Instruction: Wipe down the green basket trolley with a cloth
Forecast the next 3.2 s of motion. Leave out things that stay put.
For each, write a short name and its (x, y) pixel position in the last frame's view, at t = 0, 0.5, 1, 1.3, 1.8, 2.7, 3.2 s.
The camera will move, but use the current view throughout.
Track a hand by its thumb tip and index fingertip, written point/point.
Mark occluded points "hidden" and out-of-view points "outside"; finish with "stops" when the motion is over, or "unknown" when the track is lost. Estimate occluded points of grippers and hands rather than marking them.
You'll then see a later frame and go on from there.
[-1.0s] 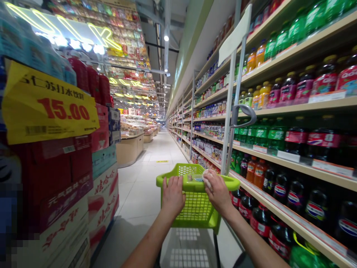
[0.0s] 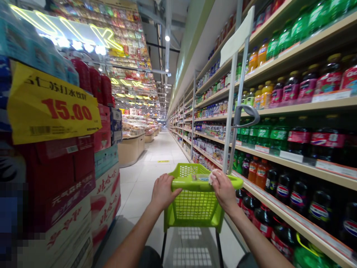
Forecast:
green basket trolley: (196, 197) (195, 199) (191, 197) (187, 197) stops
whitish cloth: (213, 177) (213, 177) (202, 182) (199, 183) (204, 186) (226, 185) (223, 182)
left hand: (178, 189)/(174, 180) (186, 192)/(178, 186) (192, 197)/(190, 185) (193, 201)/(193, 184) (205, 204)/(196, 187) (211, 208)/(204, 188) (207, 211)/(200, 187)
right hand: (212, 179)/(210, 173) (215, 180)/(211, 176) (202, 184)/(197, 179) (203, 188)/(197, 182) (207, 196)/(202, 189) (223, 193)/(218, 188) (223, 187)/(218, 184)

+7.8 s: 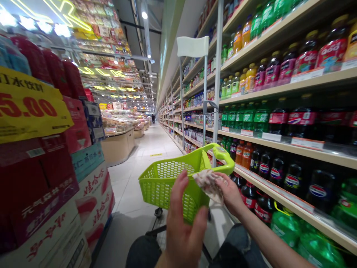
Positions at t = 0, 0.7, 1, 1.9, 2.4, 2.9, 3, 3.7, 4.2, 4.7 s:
green basket trolley: (181, 184) (181, 184) (181, 184) (183, 187) (179, 188) (176, 191) stops
whitish cloth: (209, 184) (201, 196) (198, 204) (212, 172) (211, 189) (206, 194) (209, 179) (196, 184) (193, 191) (178, 192)
left hand: (201, 194)/(188, 180) (204, 199)/(201, 199) (203, 200)/(200, 199) (186, 195)/(186, 176) (181, 204)/(180, 181) (179, 205)/(179, 182) (178, 204)/(178, 182) (170, 207)/(169, 185) (168, 210)/(168, 188) (158, 210)/(158, 190)
right hand: (214, 180)/(212, 176) (209, 191)/(205, 187) (201, 214)/(198, 196) (219, 187)/(210, 177) (221, 197)/(210, 190) (216, 195)/(205, 188) (216, 186)/(208, 177) (205, 189)/(195, 182) (202, 198)/(191, 192) (184, 197)/(174, 191)

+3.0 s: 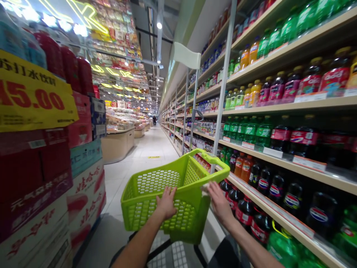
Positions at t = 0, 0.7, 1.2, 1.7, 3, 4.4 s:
whitish cloth: (206, 188) (193, 192) (189, 199) (174, 198) (132, 217) (188, 204)
left hand: (172, 211)/(175, 188) (164, 213)/(166, 190) (162, 217)/(164, 193) (151, 215)/(153, 193) (117, 227)/(122, 203) (169, 213)/(171, 191)
right hand: (214, 196)/(206, 186) (201, 198)/(192, 190) (198, 207)/(187, 200) (180, 204)/(171, 197) (136, 224)/(130, 217) (197, 205)/(187, 199)

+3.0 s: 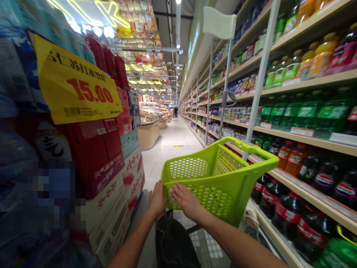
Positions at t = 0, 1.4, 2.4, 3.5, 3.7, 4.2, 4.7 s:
whitish cloth: (173, 194) (225, 189) (220, 175) (228, 172) (243, 167) (257, 164) (237, 168)
left hand: (162, 199)/(162, 182) (206, 195)/(206, 176) (212, 195)/(211, 175) (201, 192)/(199, 175) (201, 195)/(199, 176) (214, 200)/(211, 180) (205, 198)/(205, 178)
right hand: (177, 200)/(171, 194) (235, 191)/(224, 185) (229, 178)/(220, 175) (235, 171)/(226, 165) (242, 170)/(234, 163) (255, 168)/(247, 161) (236, 172)/(229, 166)

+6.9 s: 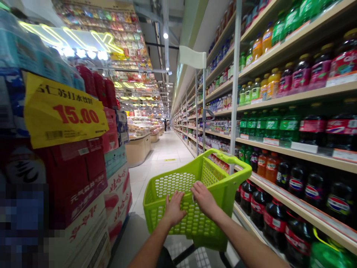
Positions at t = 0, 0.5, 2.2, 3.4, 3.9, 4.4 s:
whitish cloth: (195, 191) (199, 185) hidden (164, 196) (169, 195) (170, 194)
left hand: (182, 211)/(183, 193) (201, 187)/(200, 181) unknown
right hand: (198, 192)/(192, 186) (205, 199)/(201, 182) (199, 199)/(195, 187) (206, 191)/(203, 189) (207, 190)/(205, 187) (210, 193)/(205, 186)

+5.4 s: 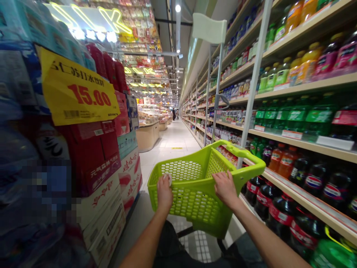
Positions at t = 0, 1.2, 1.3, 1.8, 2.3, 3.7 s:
whitish cloth: (168, 179) (186, 180) (183, 181) (188, 186) (216, 177) (218, 176)
left hand: (167, 187)/(172, 176) (183, 189)/(188, 177) (181, 190)/(185, 175) (183, 197)/(183, 181) (182, 198)/(184, 181) (186, 198)/(188, 181)
right hand: (217, 183)/(211, 175) (219, 183)/(213, 175) (218, 183)/(213, 175) (186, 192)/(185, 180) (220, 181)/(213, 175) (226, 178)/(218, 172)

